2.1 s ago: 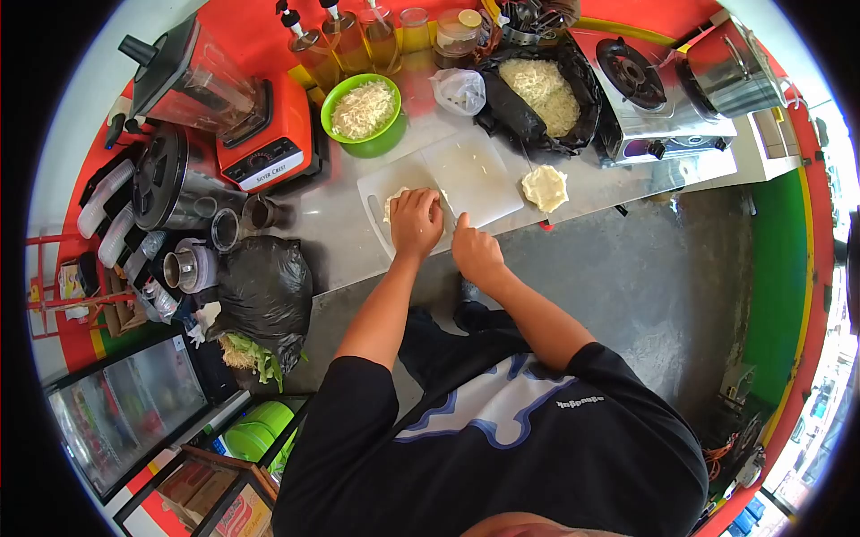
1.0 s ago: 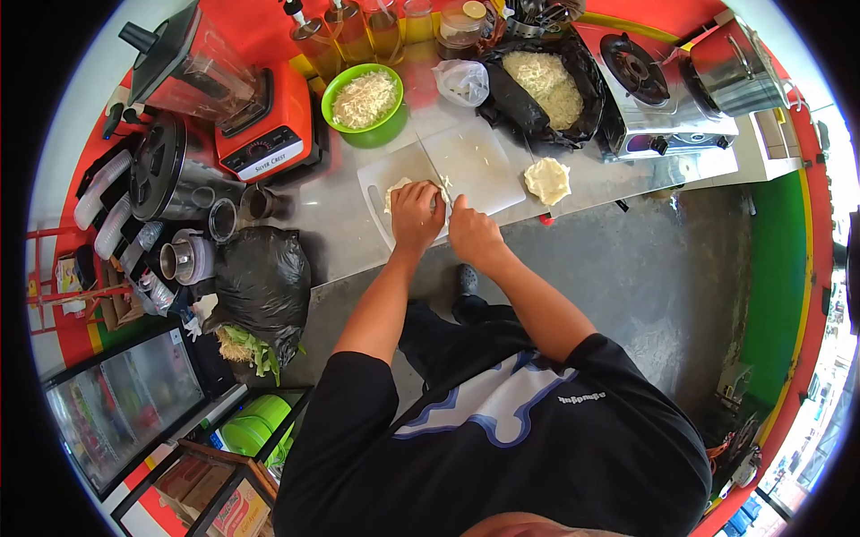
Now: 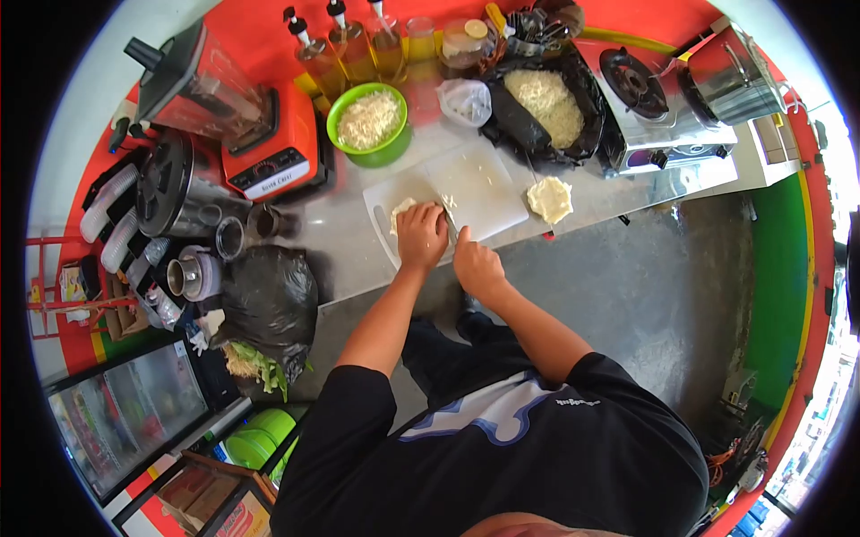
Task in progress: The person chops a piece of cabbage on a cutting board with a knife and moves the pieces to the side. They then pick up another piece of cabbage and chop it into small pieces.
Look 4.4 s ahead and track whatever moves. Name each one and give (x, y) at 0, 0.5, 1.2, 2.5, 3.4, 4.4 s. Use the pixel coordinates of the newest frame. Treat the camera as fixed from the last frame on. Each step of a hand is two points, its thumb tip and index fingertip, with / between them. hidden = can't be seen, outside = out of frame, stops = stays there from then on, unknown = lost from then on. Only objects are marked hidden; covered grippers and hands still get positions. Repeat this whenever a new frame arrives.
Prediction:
kitchen knife: (445, 209) (440, 194) (472, 195) (464, 198) (467, 203) (465, 210)
cabbage piece cut into shreds: (427, 209) (429, 208) (469, 207) stops
broad cabbage leaf piece: (395, 223) (397, 221) (414, 237) stops
left hand: (442, 212)/(441, 208) (443, 211)/(441, 206) (470, 207)/(468, 207) (463, 213)/(467, 216) (458, 212)/(462, 214) (457, 216)/(460, 217)
right hand: (465, 249)/(470, 237) (462, 242)/(467, 232) (495, 242)/(502, 230) (495, 243)/(497, 227) (493, 242)/(496, 227) (486, 252)/(491, 240)

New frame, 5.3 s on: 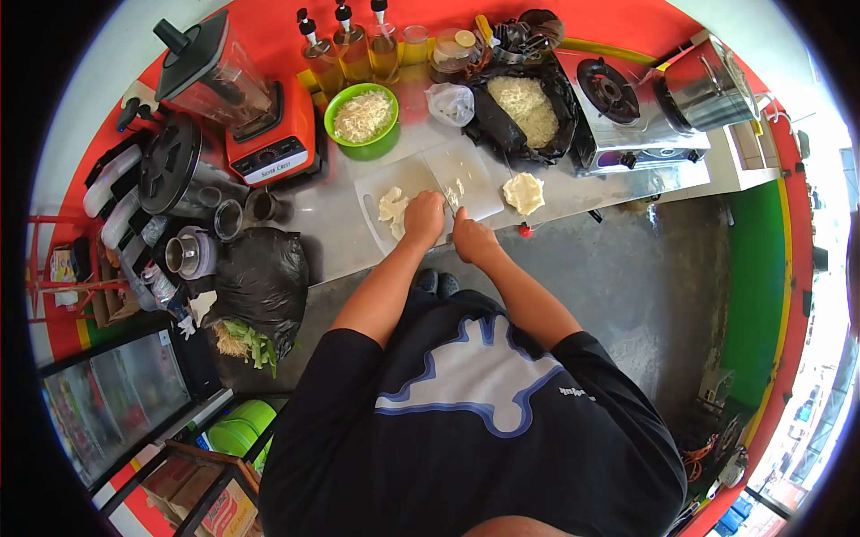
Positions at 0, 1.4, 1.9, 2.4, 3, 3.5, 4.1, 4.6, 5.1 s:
kitchen knife: (441, 188) (437, 193) (442, 205) (438, 201) (430, 182) (434, 187) (416, 186) (396, 200) (402, 203)
broad cabbage leaf piece: (399, 224) (409, 212) hidden hidden (416, 213) (410, 212) (410, 212) (414, 195) (414, 195)
left hand: (437, 202)/(439, 206) (437, 211)/(436, 208) (437, 209)/(436, 204) (437, 207)/(435, 203) (425, 205)/(428, 197) (395, 208)/(394, 193) (397, 204)/(393, 194) (400, 210)/(390, 200) (395, 216)/(391, 203)
right hand: (465, 238)/(468, 215) (457, 235)/(460, 223) (459, 244)/(463, 229) (453, 241)/(457, 230) (449, 229)/(455, 215) (454, 233)/(460, 220) (441, 229)/(446, 214) (430, 238)/(432, 225) (426, 236)/(427, 223)

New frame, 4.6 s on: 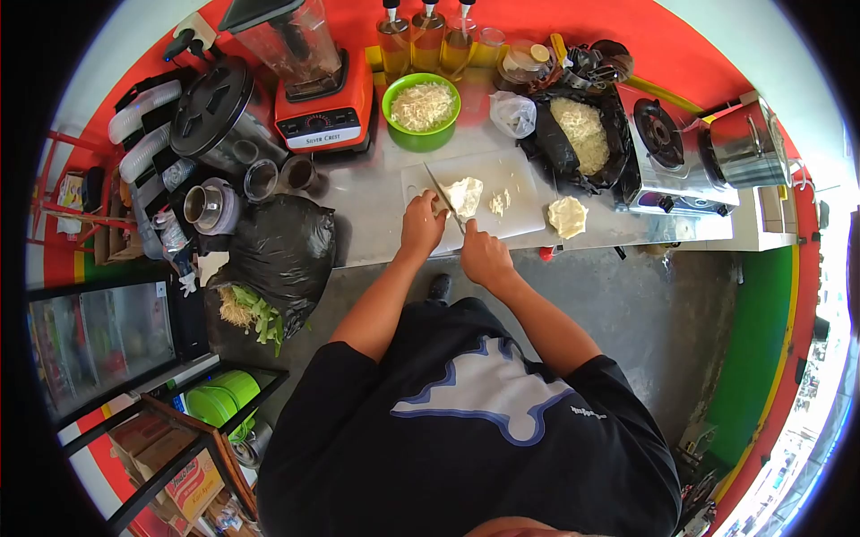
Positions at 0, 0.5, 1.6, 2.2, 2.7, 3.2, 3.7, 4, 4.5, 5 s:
kitchen knife: (445, 197) (448, 202) (480, 190) (506, 198) (500, 202) (499, 204) (491, 206) (488, 204) (486, 199) (489, 207)
small cabbage piece: (438, 203) (430, 197) (406, 178) (464, 192) (487, 214) (478, 204) stops
broad cabbage leaf piece: (465, 196) (464, 196) (442, 197) stops
left hand: (445, 209)/(437, 196) (439, 213)/(437, 199) (408, 181)/(405, 163) (461, 198)/(463, 182) (489, 221)/(492, 209) stops
right hand: (471, 243)/(476, 231) (466, 240)/(470, 227) (496, 239)/(503, 225) (522, 245)/(530, 229) (514, 246)/(524, 235) (514, 242)/(524, 236) (505, 242)/(512, 232) (504, 246)/(510, 232) (506, 244)/(510, 232) (506, 254)/(511, 240)

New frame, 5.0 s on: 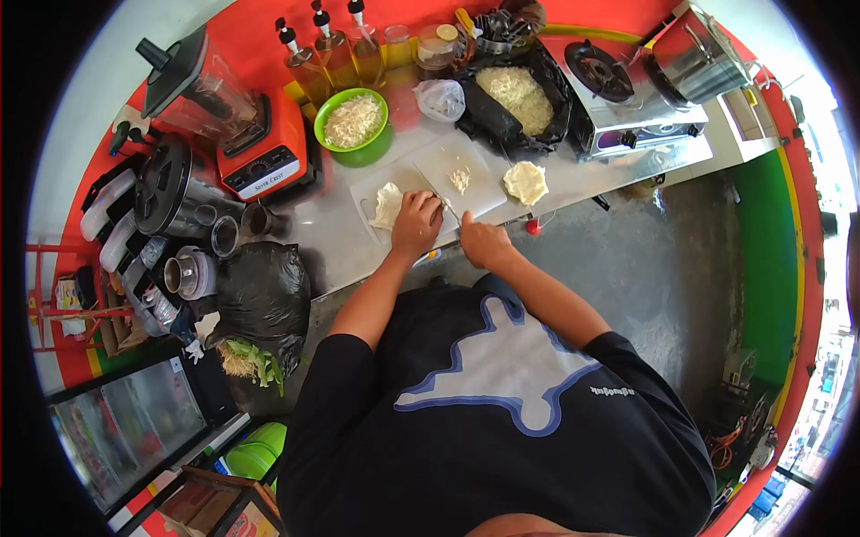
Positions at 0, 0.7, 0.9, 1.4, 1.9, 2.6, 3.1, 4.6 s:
kitchen knife: (441, 197) (435, 192) (432, 194) (436, 201) (435, 203) (436, 202) (426, 193) (421, 186)
right hand: (473, 238)/(473, 223) (470, 236)/(470, 218) (466, 243)/(466, 227) (459, 239)/(462, 229) (458, 239)/(461, 226) (452, 227)/(455, 220) (454, 236)/(457, 224) (449, 226)/(450, 214)

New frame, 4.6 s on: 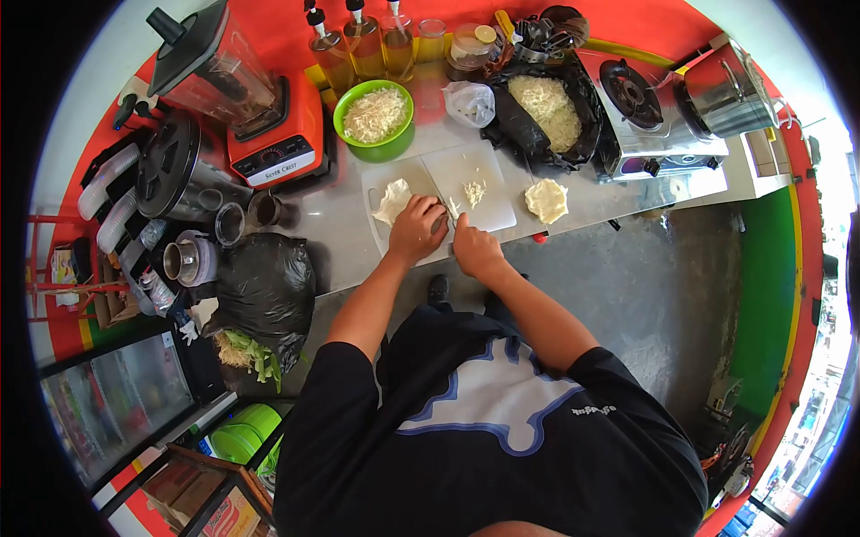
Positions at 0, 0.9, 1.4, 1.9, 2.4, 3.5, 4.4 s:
kitchen knife: (441, 192) (440, 192) (442, 198) (442, 203) (439, 194) (449, 207) (445, 202)

